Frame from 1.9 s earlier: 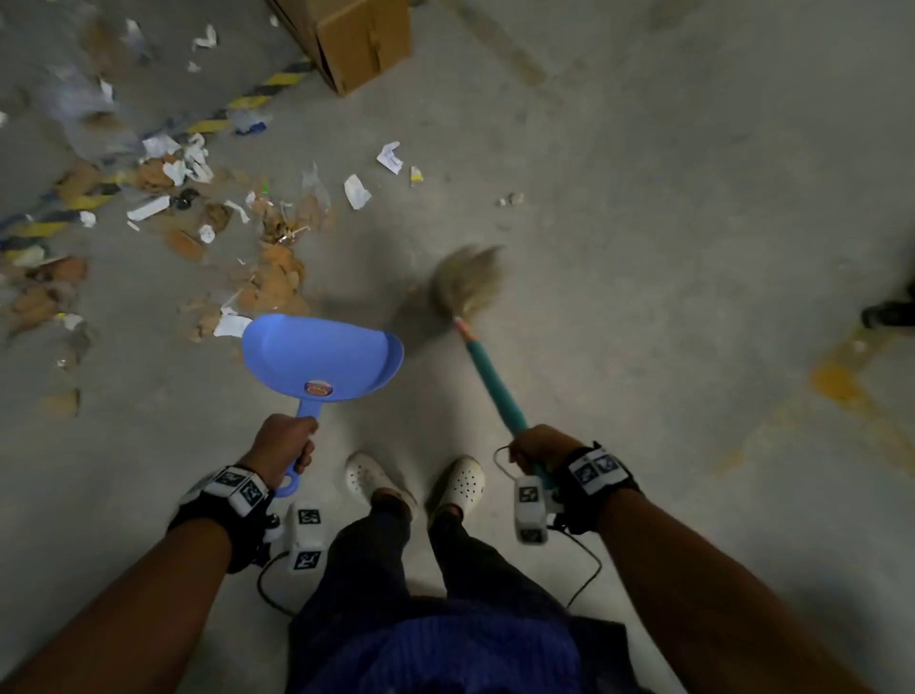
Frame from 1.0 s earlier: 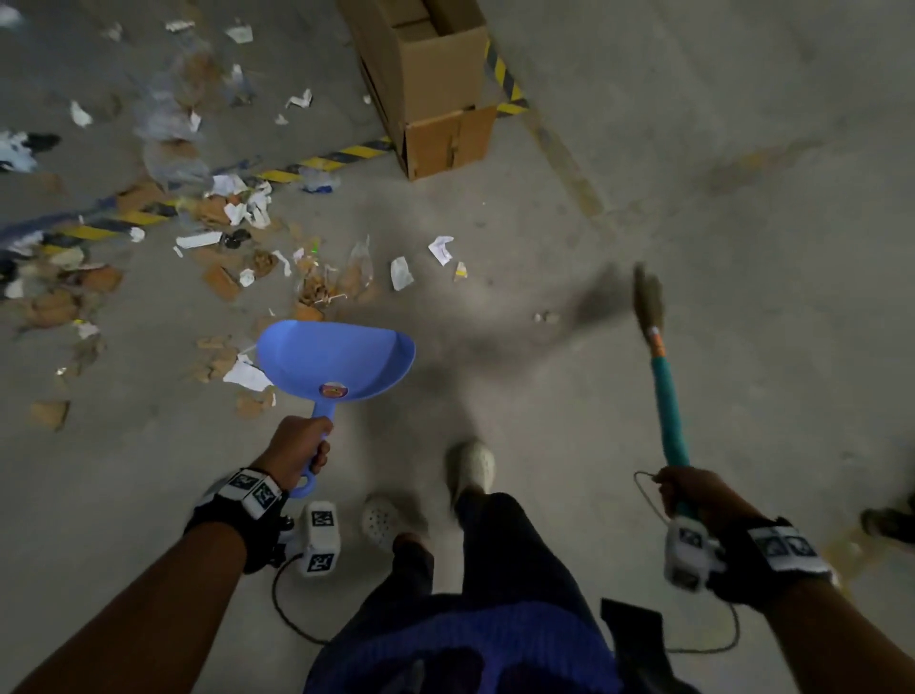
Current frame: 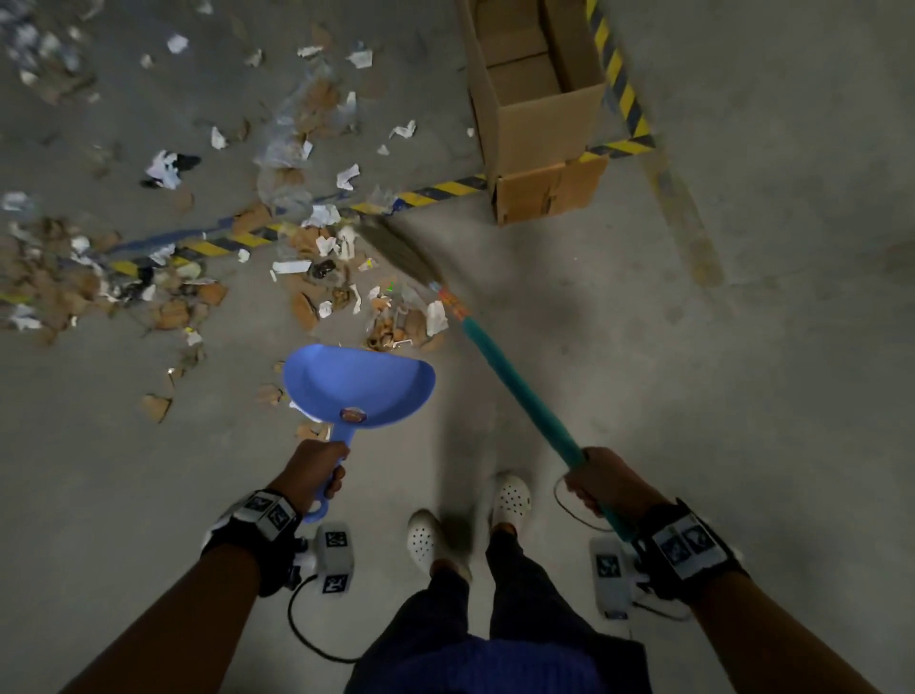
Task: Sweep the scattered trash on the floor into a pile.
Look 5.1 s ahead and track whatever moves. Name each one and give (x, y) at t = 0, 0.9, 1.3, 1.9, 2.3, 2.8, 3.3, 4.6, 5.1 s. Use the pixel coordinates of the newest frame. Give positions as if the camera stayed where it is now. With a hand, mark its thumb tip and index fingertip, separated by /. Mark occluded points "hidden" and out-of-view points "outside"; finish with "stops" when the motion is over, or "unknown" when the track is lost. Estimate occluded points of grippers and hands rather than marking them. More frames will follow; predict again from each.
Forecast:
blue plastic dustpan: (357, 391) (153, 392) (88, 401) (37, 464) outside outside outside outside outside
grass broom with teal handle: (486, 348) (274, 378) (150, 353) (310, 692) (156, 622) outside (56, 518) outside outside
left hand: (344, 453)/(342, 458) (125, 446)/(121, 448) (66, 443)/(51, 454) (3, 501)/outside outside outside outside outside outside
right hand: (568, 485)/(571, 486) (270, 451)/(250, 458) (220, 478)/(218, 484) outside (99, 669)/(90, 682) outside outside outside outside

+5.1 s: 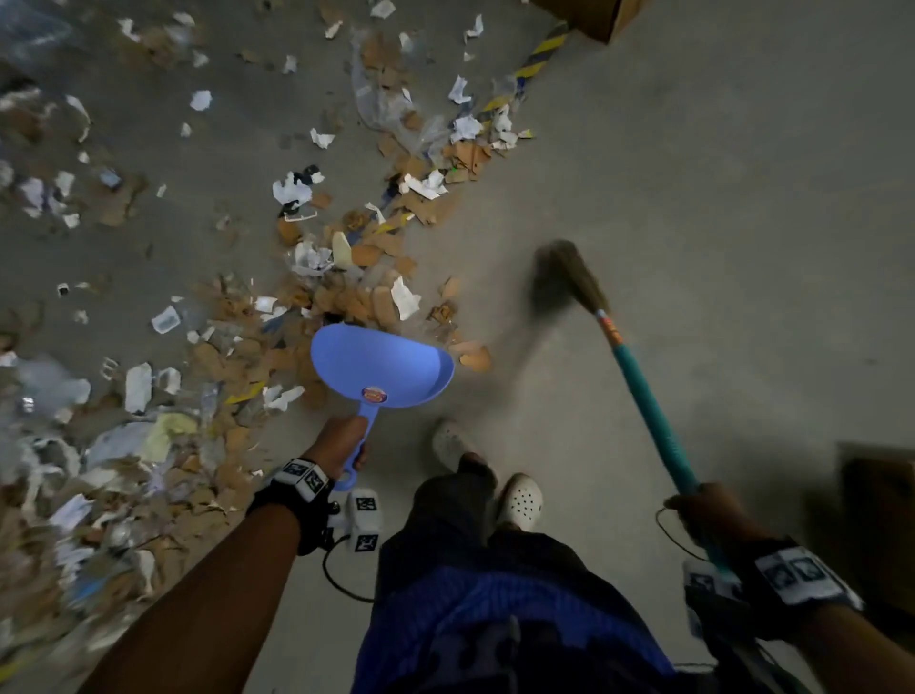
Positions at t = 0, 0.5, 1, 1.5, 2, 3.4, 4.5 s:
blue plastic dustpan: (380, 371) (254, 406) (91, 435) (96, 352) (118, 300) (197, 155) (241, 133)
grass broom with teal handle: (632, 372) (499, 417) (130, 366) (328, 306) (368, 239) (382, 80) (485, 46)
left hand: (366, 425)/(358, 433) (236, 465)/(228, 471) (98, 473)/(73, 490) (106, 389)/(72, 408) (123, 348)/(101, 351) (197, 196)/(183, 191) (247, 170)/(237, 163)
right hand: (670, 511)/(685, 522) (482, 489)/(481, 495) (226, 445)/(216, 447) (381, 425)/(381, 429) (360, 302)/(371, 304) (390, 136)/(388, 132) (504, 120)/(499, 115)

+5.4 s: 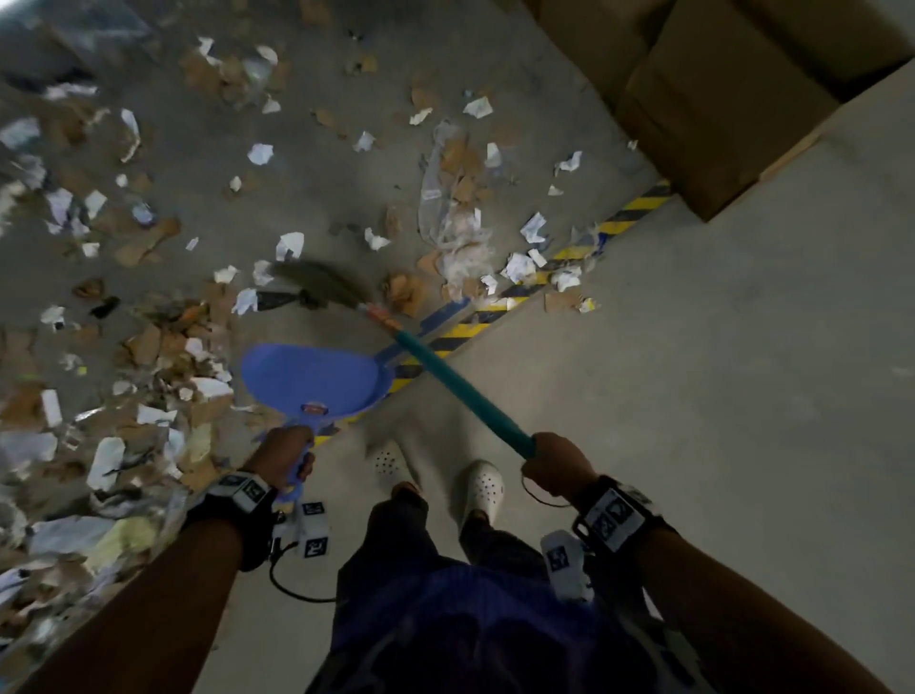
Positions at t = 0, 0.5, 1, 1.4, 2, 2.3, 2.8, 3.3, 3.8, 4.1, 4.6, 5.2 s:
blue plastic dustpan: (315, 385) (372, 300) (310, 302) (312, 276) (425, 249) (393, 305) (344, 323) (346, 347) (361, 296) (421, 202) (504, 135) (474, 113)
grass broom with teal handle: (419, 351) (695, 300) (375, 274) (405, 210) (667, 160) (482, 223) (481, 202) (532, 287) (420, 219) (602, 123) (679, 86) (603, 36)
long clear plastic wrapper: (439, 203) (439, 203) (385, 142) (370, 104) (358, 186) (358, 186) (358, 186) (358, 186) (358, 186) (358, 186) (358, 186) outside
left hand: (310, 441)/(299, 445) (358, 350)/(347, 348) (308, 348)/(303, 343) (317, 324)/(308, 321) (431, 300)/(428, 295) (402, 357)/(406, 356) (351, 377)/(347, 374) (355, 401)/(344, 397) (367, 341)/(358, 335) (426, 251)/(421, 243) (508, 177)/(511, 170) (485, 157)/(482, 146)
right hand: (527, 467)/(531, 459) (696, 351)/(682, 379) (435, 322)/(441, 330) (489, 271)/(510, 293) (691, 210)/(695, 223) (538, 265)/(544, 269) (558, 265)/(571, 297) (536, 358)/(542, 362) (552, 307)/(559, 303) (678, 210)/(691, 216) (698, 126)/(709, 134) (695, 78)/(713, 94)

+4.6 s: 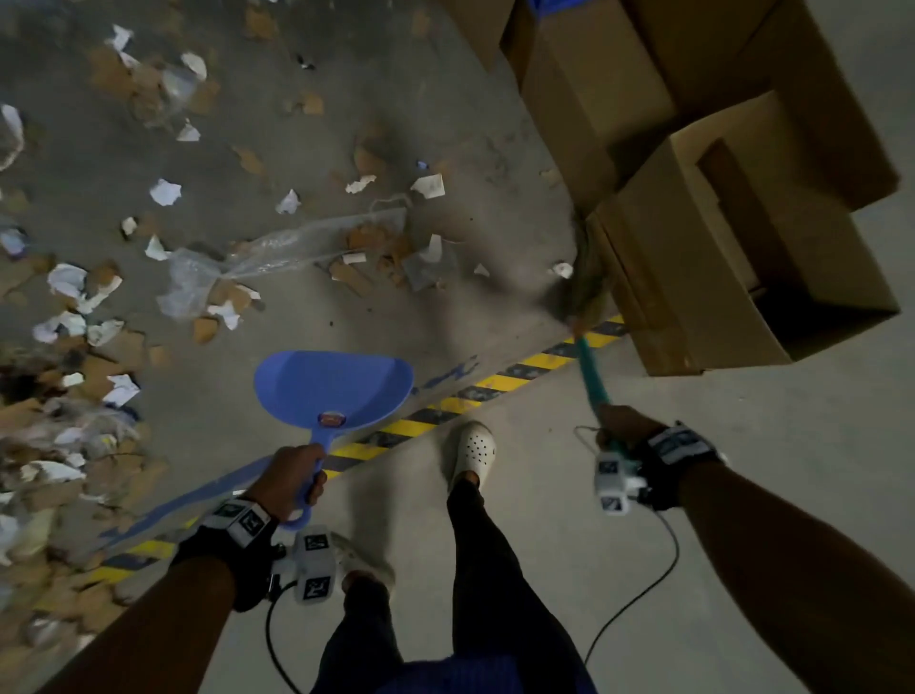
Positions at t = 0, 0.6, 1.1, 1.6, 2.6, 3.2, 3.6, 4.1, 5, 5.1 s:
blue plastic dustpan: (333, 393) (289, 370) (274, 333) (186, 322) (265, 253) (141, 368) (63, 461) (40, 340) (158, 164) (153, 172)
grass broom with teal handle: (583, 348) (490, 281) (497, 308) (316, 263) (365, 198) (408, 255) (81, 360) (211, 232) (306, 82) (245, 77)
long clear plastic wrapper: (272, 253) (231, 214) (213, 220) (103, 204) (208, 233) (208, 233) (208, 233) outside (106, 51) (106, 51)
left hand: (323, 455)/(318, 463) (289, 436)/(276, 439) (266, 395)/(252, 392) (194, 370)/(169, 372) (264, 312)/(257, 308) (159, 419)/(146, 431) (87, 501)/(71, 522) (73, 388)/(49, 402) (165, 223)/(158, 215) (157, 227)/(153, 219)
right hand: (595, 405)/(597, 434) (583, 383)/(597, 415) (521, 375)/(525, 401) (430, 340)/(454, 366) (458, 252)/(478, 260) (429, 319)/(432, 332) (205, 405)/(207, 408) (360, 302)/(378, 295) (352, 150)/(351, 134) (324, 144)/(322, 130)

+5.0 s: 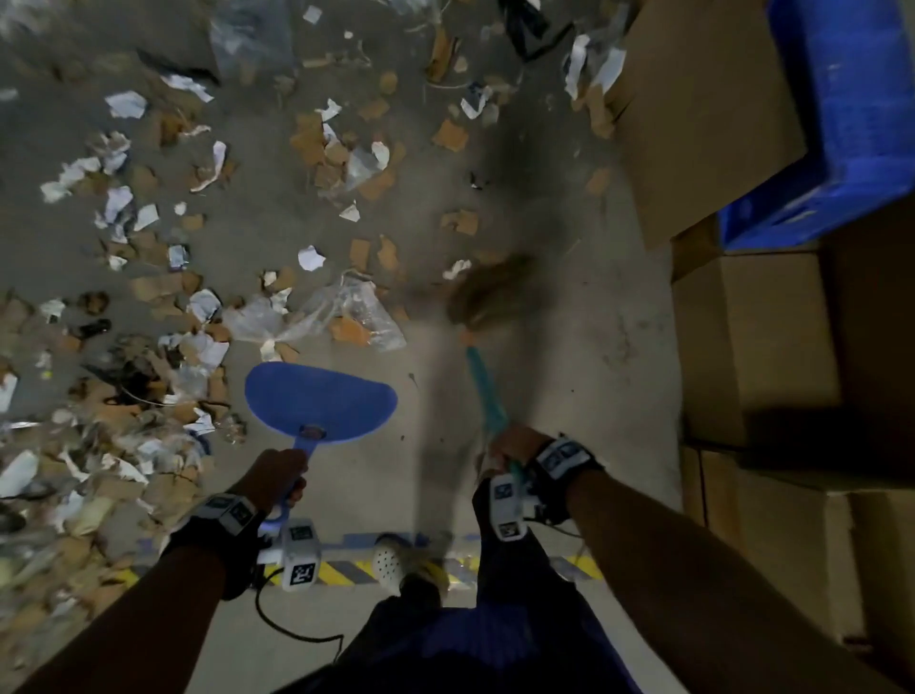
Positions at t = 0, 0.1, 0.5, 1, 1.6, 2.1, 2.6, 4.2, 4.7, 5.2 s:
blue plastic dustpan: (319, 406) (312, 410) (302, 382) (186, 413) (116, 381) (295, 212) (353, 192) (61, 485) outside outside
grass broom with teal handle: (478, 366) (425, 356) (433, 307) (345, 376) (215, 326) (570, 180) (485, 164) (308, 421) (162, 524) (119, 431)
long clear plastic wrapper: (322, 308) (322, 308) (221, 310) (146, 334) outside hidden hidden hidden hidden hidden
left hand: (303, 467)/(300, 472) (296, 469)/(295, 474) (290, 438)/(286, 444) (177, 458)/(161, 473) (124, 417)/(105, 434) (283, 265)/(277, 268) (339, 238)/(339, 238) (66, 542)/(37, 556) outside (6, 522)/outside
right hand: (495, 446)/(500, 445) (471, 443)/(476, 444) (524, 431)/(528, 433) (345, 439)/(332, 435) (339, 404)/(357, 395) (600, 277)/(605, 300) (508, 225)/(514, 228) (356, 566)/(345, 577) (219, 597)/(190, 626) (234, 541)/(273, 522)

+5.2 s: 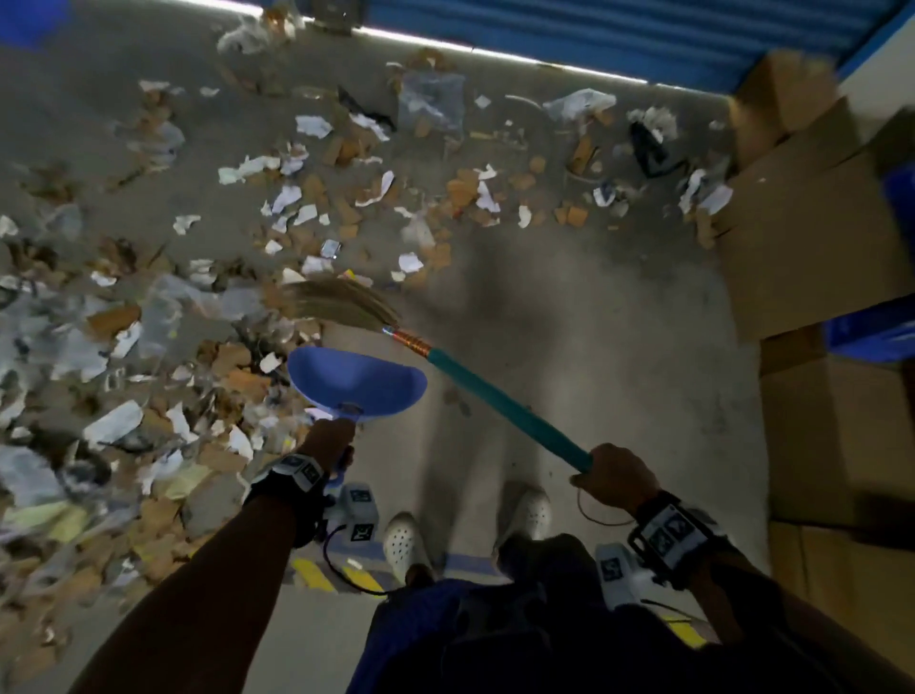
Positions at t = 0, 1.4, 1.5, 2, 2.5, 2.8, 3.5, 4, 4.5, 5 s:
blue plastic dustpan: (356, 386) (672, 120) (680, 109) (668, 112) (685, 108) (710, 107) (659, 115) (608, 130) (673, 62) (705, 33)
grass broom with teal handle: (452, 369) (830, 137) (836, 128) (790, 147) (765, 92) (819, 163) (748, 110) (683, 136) (782, 43) (792, 58)
left hand: (352, 425)/(343, 435) (655, 155)/(660, 141) (661, 143)/(668, 129) (658, 140)/(668, 133) (681, 132)/(691, 126) (702, 133)/(711, 126) (651, 143)/(660, 135) (606, 158)/(614, 151) (664, 90)/(670, 84) (697, 52)/(707, 41)
right hand: (568, 480)/(592, 473) (860, 199)/(866, 217) (868, 188)/(869, 208) (802, 179)/(808, 177) (837, 131)/(852, 149) (856, 202)/(858, 217) (814, 161)/(827, 171) (711, 173)/(736, 174) (795, 102)/(811, 108) (788, 86)/(797, 84)

